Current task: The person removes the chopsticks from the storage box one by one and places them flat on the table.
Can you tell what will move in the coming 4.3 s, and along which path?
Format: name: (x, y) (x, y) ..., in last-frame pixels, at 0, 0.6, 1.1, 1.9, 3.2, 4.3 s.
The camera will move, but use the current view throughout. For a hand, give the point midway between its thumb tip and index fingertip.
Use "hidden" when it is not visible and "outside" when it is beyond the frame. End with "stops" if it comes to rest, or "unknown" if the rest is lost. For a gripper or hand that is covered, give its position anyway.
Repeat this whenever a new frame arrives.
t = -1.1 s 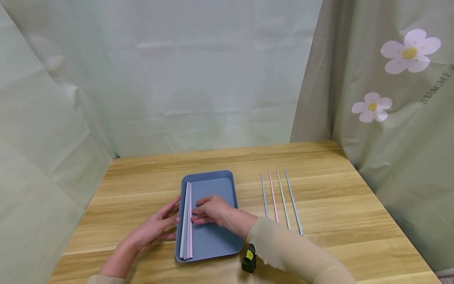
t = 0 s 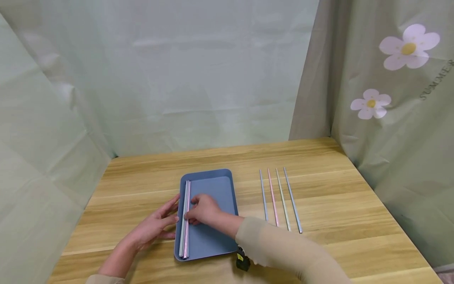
pale green chopstick: (183, 219) (183, 219) (184, 219) (188, 218) (222, 195) (298, 184)
right hand: (178, 211) (179, 213) (178, 209) (180, 212) (214, 184) (290, 176)

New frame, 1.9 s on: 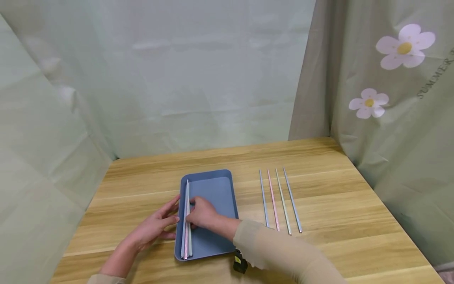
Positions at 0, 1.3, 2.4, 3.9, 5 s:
pale green chopstick: (189, 219) (222, 195) (297, 184) (302, 197) (302, 197)
right hand: (180, 213) (214, 184) (289, 175) (292, 191) (262, 177)

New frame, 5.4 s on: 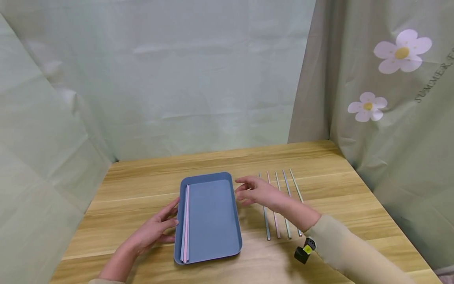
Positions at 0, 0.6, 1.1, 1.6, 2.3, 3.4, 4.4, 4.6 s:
pink chopstick: (187, 223) (187, 223) (187, 223) (186, 223) (189, 223) (220, 201) (295, 188) (307, 188)
right hand: (228, 189) (193, 209) (186, 213) (179, 213) (180, 213) (211, 189) (287, 178) (298, 178)

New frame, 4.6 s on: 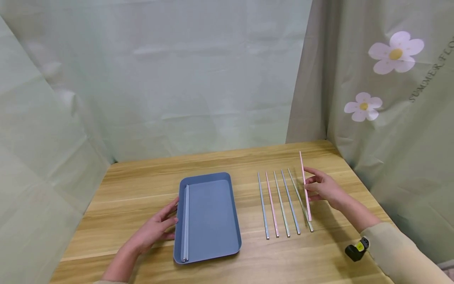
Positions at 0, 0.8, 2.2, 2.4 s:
pink chopstick: (305, 187) (310, 196) (314, 207) (314, 207)
right hand: (296, 177) (299, 188) (281, 178) (262, 178)

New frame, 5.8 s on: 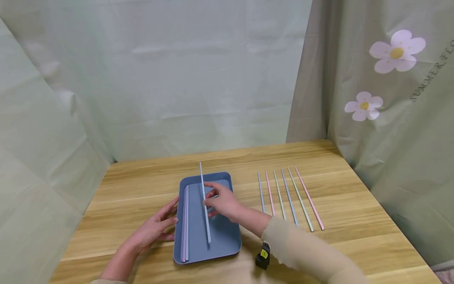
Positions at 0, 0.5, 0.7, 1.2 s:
light blue chopstick: (205, 203) (238, 187) (256, 184) (304, 182)
right hand: (194, 193) (228, 178) (247, 175) (295, 174)

